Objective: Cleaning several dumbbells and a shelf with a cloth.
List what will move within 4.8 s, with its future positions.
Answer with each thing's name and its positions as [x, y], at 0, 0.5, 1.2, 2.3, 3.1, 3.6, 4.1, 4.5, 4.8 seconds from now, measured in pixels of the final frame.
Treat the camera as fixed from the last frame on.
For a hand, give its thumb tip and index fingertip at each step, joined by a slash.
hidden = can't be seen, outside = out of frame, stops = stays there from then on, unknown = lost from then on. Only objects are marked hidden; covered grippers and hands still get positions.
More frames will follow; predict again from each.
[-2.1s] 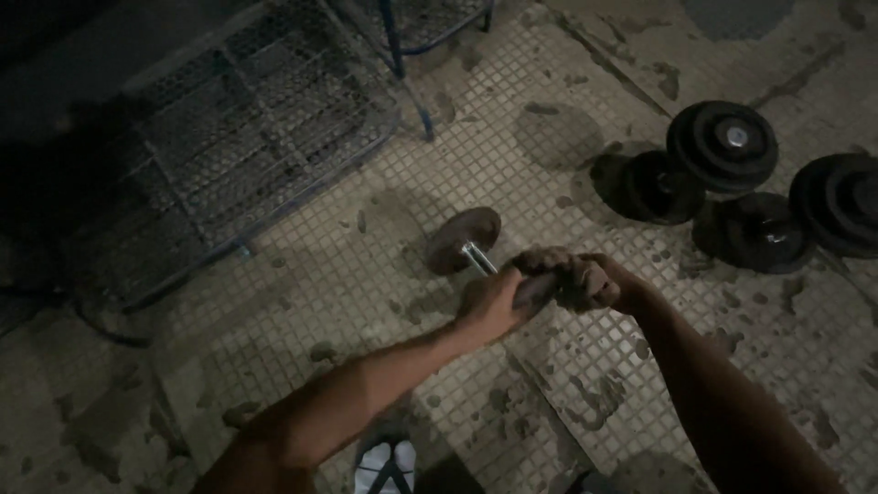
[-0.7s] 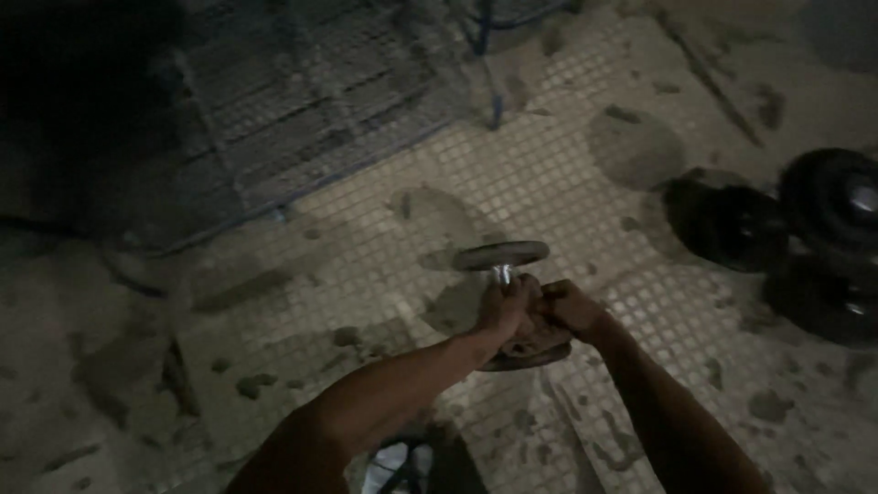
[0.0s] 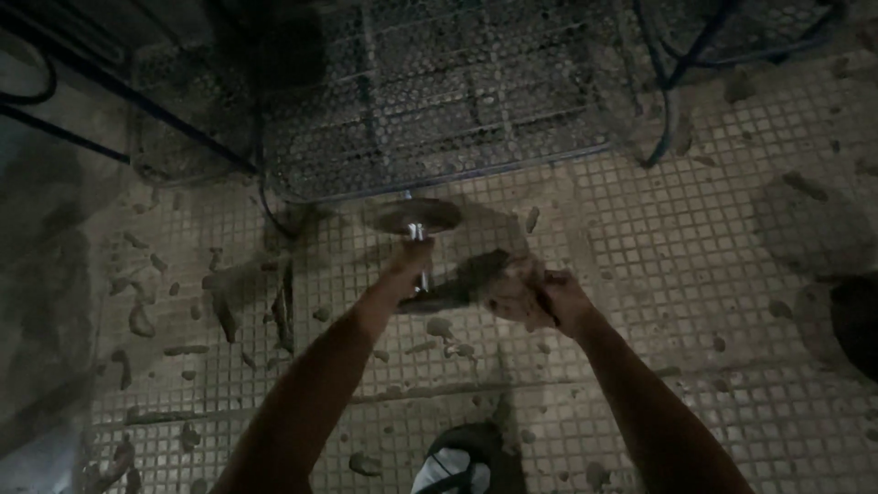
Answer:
brownish cleaning cloth: [516, 292] [514, 314] [703, 401] [793, 456] outside outside [621, 323] [460, 302] [442, 274]
small thin-plate dumbbell: [420, 258] [395, 254] [334, 237] stops
black stacked-plate dumbbell with shiny end: [861, 322] [861, 322] [861, 322] [861, 322] [853, 365] [859, 374] [602, 338] [464, 349] [448, 341]
left hand: [430, 238]/[423, 246] [404, 226]/[399, 240] [709, 380]/[698, 336] [812, 447]/[783, 405] outside outside/[872, 342] [571, 314]/[553, 341] [432, 293]/[444, 301] [422, 274]/[399, 254]
right hand: [530, 274]/[527, 284] [525, 295]/[528, 310] [746, 395]/[730, 394] [813, 478]/[794, 486] outside outside [685, 332]/[669, 322] [496, 298]/[505, 298] [478, 272]/[477, 269]

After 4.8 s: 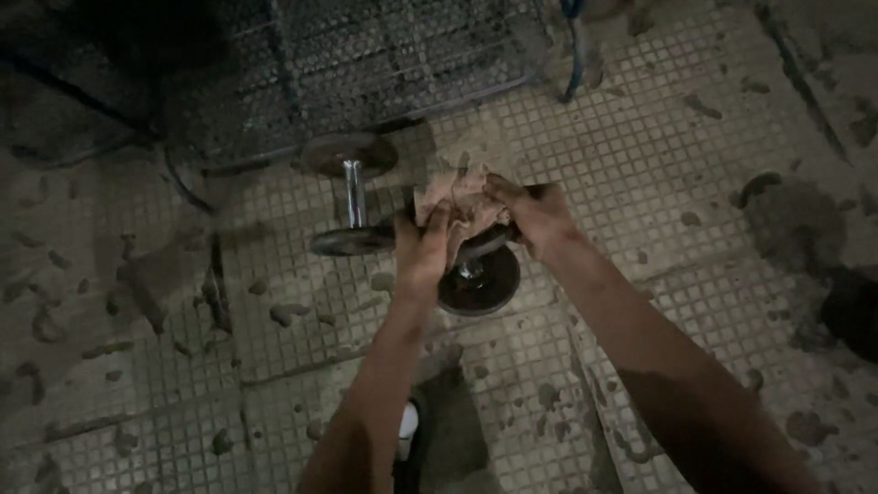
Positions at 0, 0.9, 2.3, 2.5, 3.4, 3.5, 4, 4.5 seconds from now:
brownish cleaning cloth: [460, 202] [469, 177] [641, 235] [726, 280] outside outside outside [740, 327]
black stacked-plate dumbbell with shiny end: [471, 254] [465, 248] [457, 208] stops
black stacked-plate dumbbell with dark end: [857, 313] [857, 313] [857, 313] [857, 313] outside outside outside [711, 323]
left hand: [442, 206]/[419, 201] [475, 213]/[467, 185] [642, 237]/[620, 211] [727, 275]/[700, 257] outside outside outside/[870, 331] [739, 308]/[709, 301]
right hand: [491, 184]/[488, 189] [502, 177]/[491, 185] [647, 244]/[622, 243] [708, 304]/[710, 294] outside outside outside [779, 350]/[774, 352]

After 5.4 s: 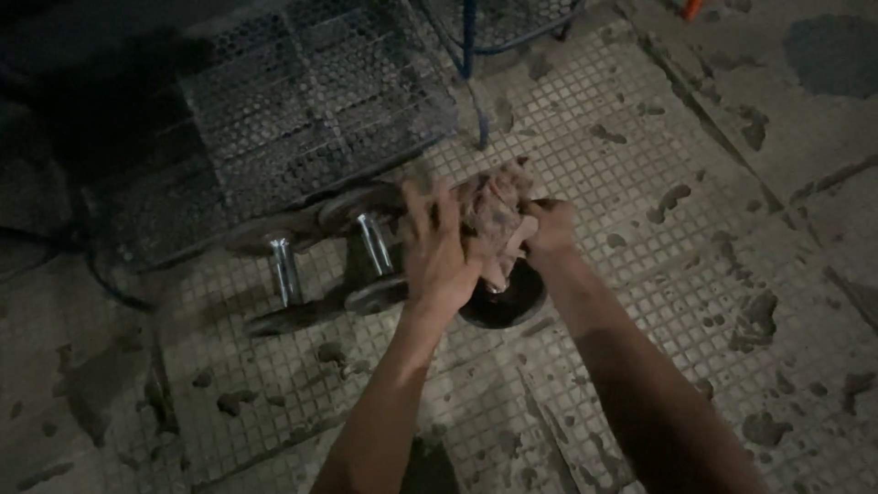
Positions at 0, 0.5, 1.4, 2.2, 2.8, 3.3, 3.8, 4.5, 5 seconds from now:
brownish cleaning cloth: [495, 215] [474, 167] [462, 166] [781, 421] outside outside [672, 363] [698, 350] [692, 370]
black stacked-plate dumbbell with dark end: [497, 268] [465, 238] [465, 238] [496, 235] stops
black wide-plate dumbbell: outside outside outside outside outside outside [701, 449] [735, 434] [732, 445]
left hand: [482, 240]/[445, 197] [458, 192]/[464, 150] [464, 203]/[461, 161] [782, 447]/[787, 416] outside outside [702, 394]/[691, 383] [718, 373]/[707, 352] [716, 391]/[706, 385]
right hand: [520, 200]/[519, 212] [493, 203]/[487, 213] [474, 235]/[490, 243] [825, 450]/[820, 437] outside outside [764, 417]/[737, 437] [800, 409]/[755, 406] [788, 419]/[749, 426]

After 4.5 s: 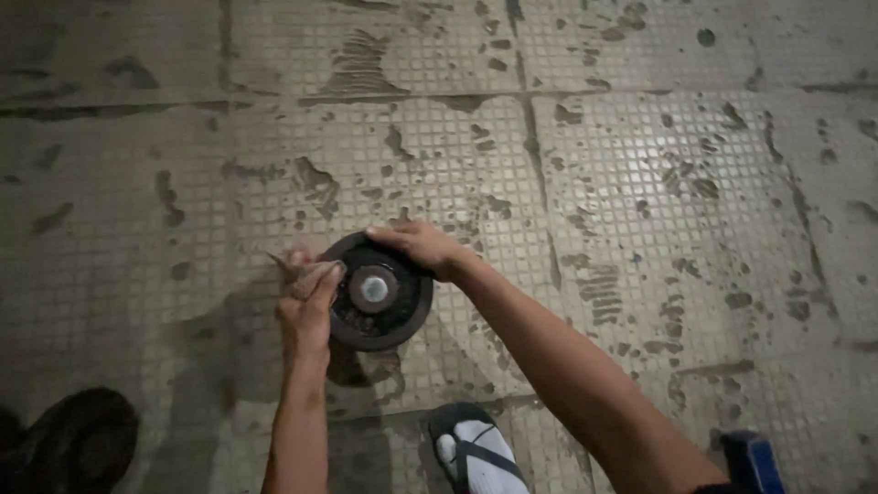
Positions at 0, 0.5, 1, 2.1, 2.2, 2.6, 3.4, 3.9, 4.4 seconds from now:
brownish cleaning cloth: [307, 270] [326, 281] [327, 280] [331, 411] [339, 420] [317, 437] [299, 412] [281, 424] [209, 393]
black wide-plate dumbbell: [373, 292] [383, 296] [387, 298] [327, 373] [320, 387] [290, 446] [272, 422] [259, 427] outside
left hand: [330, 268]/[319, 258] [346, 277]/[350, 271] [354, 283]/[353, 276] [277, 369]/[289, 354] [267, 391]/[287, 375] [234, 452]/[259, 426] [229, 442]/[237, 418] [226, 447]/[230, 427] [200, 409]/[209, 377]
right hand: [373, 232]/[374, 251] [385, 239]/[390, 261] [387, 242]/[388, 261] [352, 300]/[360, 314] [346, 314]/[352, 319] [246, 368]/[265, 384] [205, 354]/[230, 368] [203, 351]/[212, 375] [227, 329]/[208, 364]

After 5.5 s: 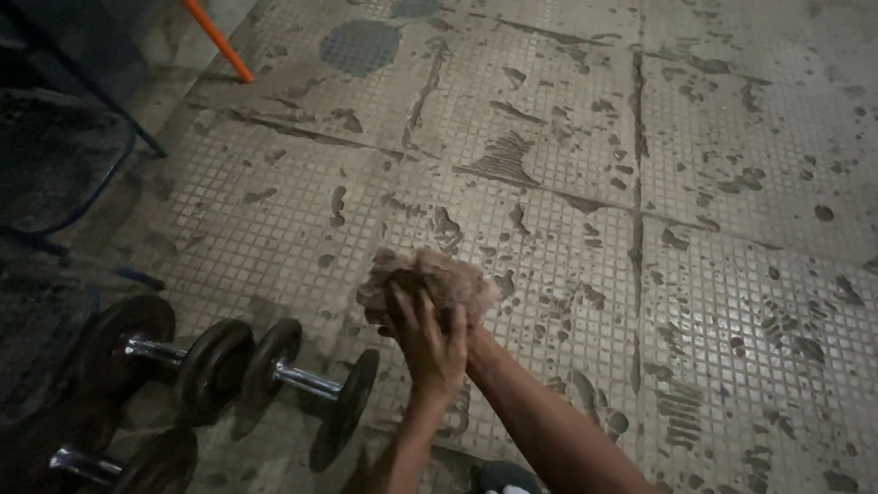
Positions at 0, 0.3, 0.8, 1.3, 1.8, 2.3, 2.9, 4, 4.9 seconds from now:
brownish cleaning cloth: [432, 285] [424, 294] [423, 305] [424, 303] [427, 306] [434, 326] [448, 295] [353, 433] outside
left hand: [453, 305]/[413, 282] [422, 303]/[421, 295] [412, 312]/[392, 289] [426, 301]/[407, 277] [436, 312]/[412, 293] [407, 304]/[405, 301] [445, 299]/[448, 286] [56, 393]/[183, 323] outside
right hand: [436, 280]/[400, 276] [448, 283]/[404, 282] [426, 288]/[398, 291] [453, 280]/[390, 293] [450, 283]/[408, 286] [394, 334]/[398, 323] [450, 307]/[443, 311] [493, 337]/[322, 338] [376, 476]/[282, 492]

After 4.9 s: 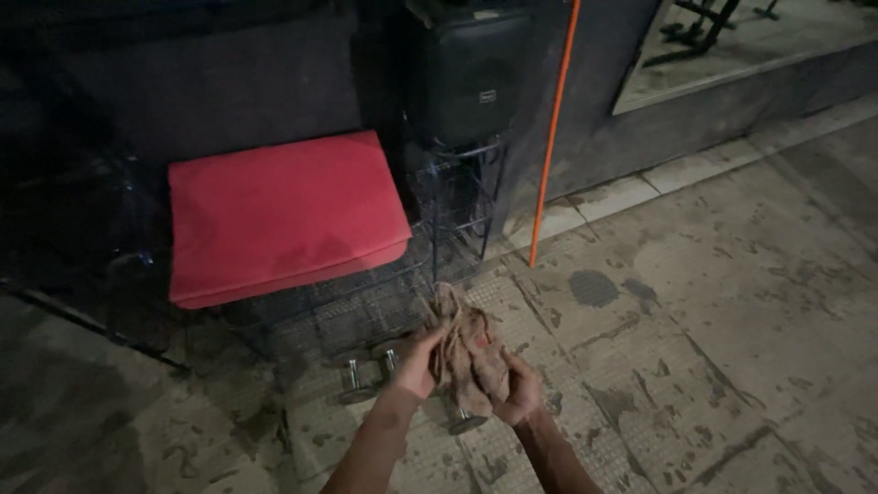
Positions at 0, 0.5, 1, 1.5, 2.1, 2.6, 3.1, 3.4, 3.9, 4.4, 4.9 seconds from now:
brownish cleaning cloth: [466, 353] [347, 324] [214, 240] [92, 54] [216, 39] outside [163, 4] [161, 11] [78, 2] [114, 7] [125, 8]
left hand: [447, 320]/[454, 324] [339, 305]/[350, 309] [192, 232]/[202, 222] [148, 83]/[155, 79] [239, 45]/[220, 23] [147, 13]/outside [163, 14]/[166, 20] [162, 28]/[165, 33] [101, 24]/[101, 19] [150, 21]/[160, 18] [154, 17]/[158, 12]
right hand: [505, 346]/[482, 337] [396, 297]/[378, 303] [280, 232]/[261, 240] [288, 117]/[271, 124] [248, 11]/outside [213, 38]/[218, 15] [166, 55]/[186, 17] [159, 48]/[190, 25] [155, 51]/[185, 22] [166, 60]/[171, 28] [143, 8]/[175, 3]

